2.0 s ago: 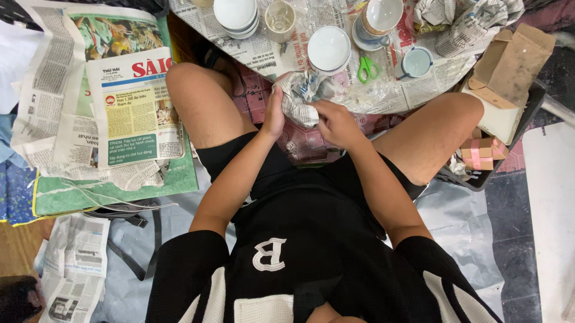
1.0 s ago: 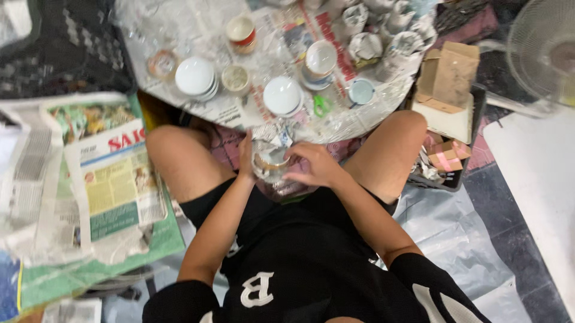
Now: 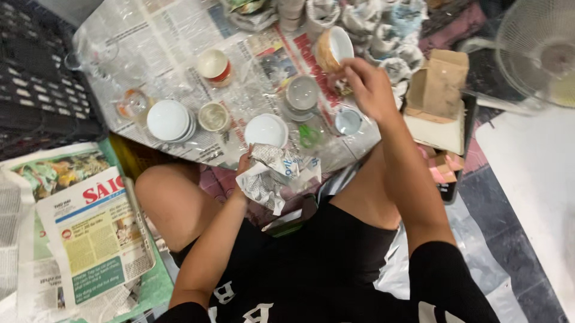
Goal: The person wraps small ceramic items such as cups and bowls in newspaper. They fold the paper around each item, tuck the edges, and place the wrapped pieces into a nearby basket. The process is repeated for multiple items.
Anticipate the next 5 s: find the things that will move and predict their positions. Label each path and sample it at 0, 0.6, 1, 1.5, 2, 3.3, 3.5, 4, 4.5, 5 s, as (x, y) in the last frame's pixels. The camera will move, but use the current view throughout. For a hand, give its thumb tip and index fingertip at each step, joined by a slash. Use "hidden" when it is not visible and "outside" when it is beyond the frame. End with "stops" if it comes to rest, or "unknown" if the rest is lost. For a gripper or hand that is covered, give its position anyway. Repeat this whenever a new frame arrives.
small orange cup with white inside: (334, 48) (289, 51) (248, 63) stops
small newspaper sheet: (275, 177) (265, 175) (259, 153) (246, 181) (232, 196) (250, 165) (253, 164) (245, 169) (244, 172) (240, 200)
left hand: (257, 150)/(270, 149) (240, 152)/(254, 146) (233, 151)/(241, 142) (243, 209)/(214, 169) (172, 188)/(168, 177) (204, 161)/(201, 156) (216, 168)/(213, 160) (197, 165)/(197, 170) (202, 166)/(200, 162) (225, 206)/(218, 199)
right hand: (349, 69)/(342, 66) (300, 59)/(299, 60) (277, 137)/(253, 100) (260, 164)/(260, 150) (271, 167)/(272, 160) (280, 136)/(269, 133) (276, 133)/(269, 129) (283, 139)/(270, 145) (273, 147)/(275, 141) (256, 183)/(247, 161)

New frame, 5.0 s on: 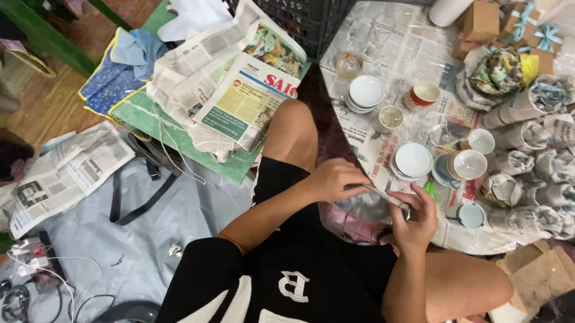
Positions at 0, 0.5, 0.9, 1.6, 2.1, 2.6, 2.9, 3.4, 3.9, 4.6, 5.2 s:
small newspaper sheet: (376, 199) (346, 201) (352, 200) (360, 192) (376, 164) (365, 187) (371, 184) (366, 185) (368, 185) (370, 172) (368, 183)
left hand: (367, 192)/(369, 182) (360, 179)/(359, 173) (342, 180)/(335, 174) (350, 182)/(341, 177) (360, 156)/(358, 155) (355, 167)/(358, 165) (355, 166)/(363, 169) (361, 166)/(364, 163) (359, 166)/(360, 163) (347, 159)/(346, 164) (359, 178)/(362, 175)
right hand: (392, 202)/(412, 184) (379, 191)/(385, 180) (402, 180)/(398, 177) (384, 170)/(397, 160) (396, 175)/(419, 161) (388, 186)/(389, 179) (394, 182)/(394, 171) (379, 182)/(385, 173) (391, 179)/(393, 176) (398, 190)/(388, 187) (381, 183)/(401, 169)

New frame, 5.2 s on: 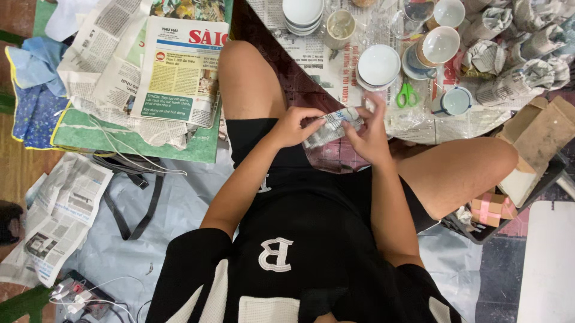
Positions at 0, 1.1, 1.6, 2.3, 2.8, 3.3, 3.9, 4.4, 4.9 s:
small newspaper sheet: (332, 127) (314, 98) outside hidden hidden hidden hidden hidden hidden
left hand: (323, 123)/(326, 118) (305, 87)/(307, 75) outside outside outside (405, 91)/(426, 65) (395, 91)/(407, 60) (390, 95)/(404, 64) (387, 98)/(402, 66)
right hand: (344, 123)/(360, 100) (320, 102)/(322, 92) (270, 102)/(264, 91) (285, 110)/(276, 93) (380, 97)/(377, 80) (503, 8)/outside outside outside outside

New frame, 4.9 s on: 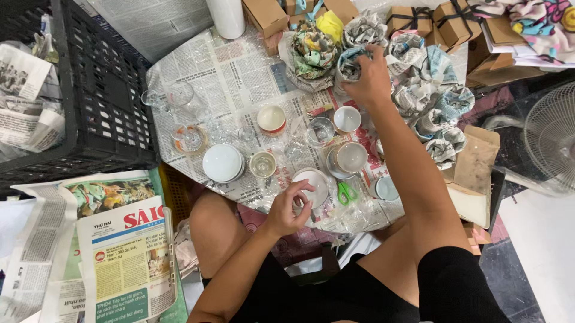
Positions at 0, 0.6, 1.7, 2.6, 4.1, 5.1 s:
large newspaper sheet with blue panels: (349, 70) (313, 156) (299, 274) (293, 254) (276, 221) (274, 230)
left hand: (310, 204)/(304, 181) (301, 205)/(270, 177) (283, 311)/(279, 267) (276, 306)/(288, 273) (255, 237)/(271, 224) (232, 232)/(258, 217)
right hand: (343, 85)/(356, 63) (319, 184)/(321, 156) (315, 279)/(305, 262) (316, 231)/(311, 212) (291, 217)/(288, 207) (292, 223)/(291, 197)

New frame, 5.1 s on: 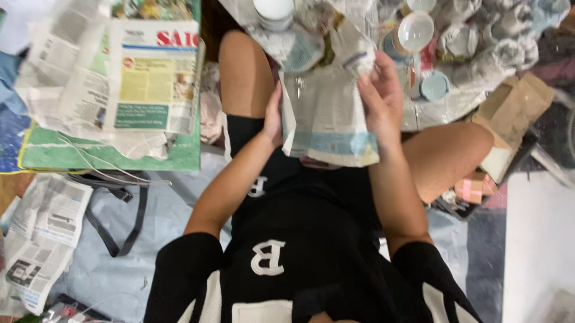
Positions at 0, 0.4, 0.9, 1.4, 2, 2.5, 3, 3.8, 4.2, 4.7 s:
large newspaper sheet with blue panels: (325, 94) (311, 91) (334, 85) (361, 97) (373, 88) (388, 32) (299, 50) (232, 69) (333, 28) (290, 134)
tall clear glass: hidden hidden hidden hidden (346, 144) (431, 95) outside outside hidden hidden
left hand: (279, 86)/(307, 84) (304, 112)/(317, 104) (328, 129)/(318, 104) (339, 142)/(326, 106) (337, 128)/(340, 97) (320, 52)/(326, 48) (248, 51)/(254, 37) (258, 45)/(271, 34) (284, 59)/(281, 45) (235, 120)/(220, 96)
right hand: (361, 79)/(371, 51) (327, 156)/(331, 137) (323, 142)/(332, 132) (327, 150)/(332, 140) (340, 142)/(379, 101) (433, 115)/(490, 93) outside outside (384, 36)/outside (334, 79)/(335, 75)

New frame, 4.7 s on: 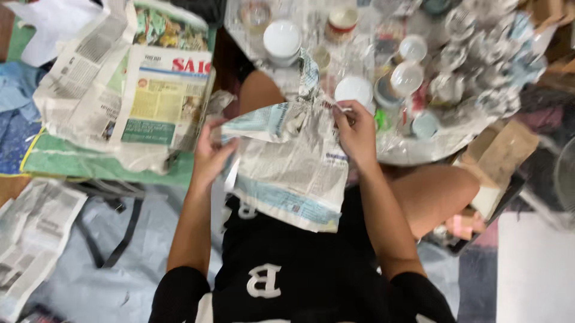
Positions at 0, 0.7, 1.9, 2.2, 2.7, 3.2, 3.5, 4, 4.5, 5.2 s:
large newspaper sheet with blue panels: (289, 157) (270, 150) (272, 150) (272, 172) (270, 171) (289, 152) (273, 123) (277, 117) (271, 122) (268, 155)
left hand: (237, 141)/(225, 118) (227, 93)/(224, 90) (210, 123)/(219, 120) (209, 152)/(219, 152) (251, 149)/(241, 127) (272, 108)/(271, 108) (255, 91)/(252, 90) (249, 101)/(238, 90) (240, 120)/(238, 113) (239, 147)/(244, 145)
right hand: (333, 109)/(333, 105) (320, 112)/(322, 110) (335, 105)/(324, 99) (330, 129)/(320, 128) (305, 135)/(310, 116) (323, 119)/(319, 85) (297, 156)/(312, 115) (295, 127)/(301, 109) (298, 119)/(296, 113) (313, 146)/(305, 152)

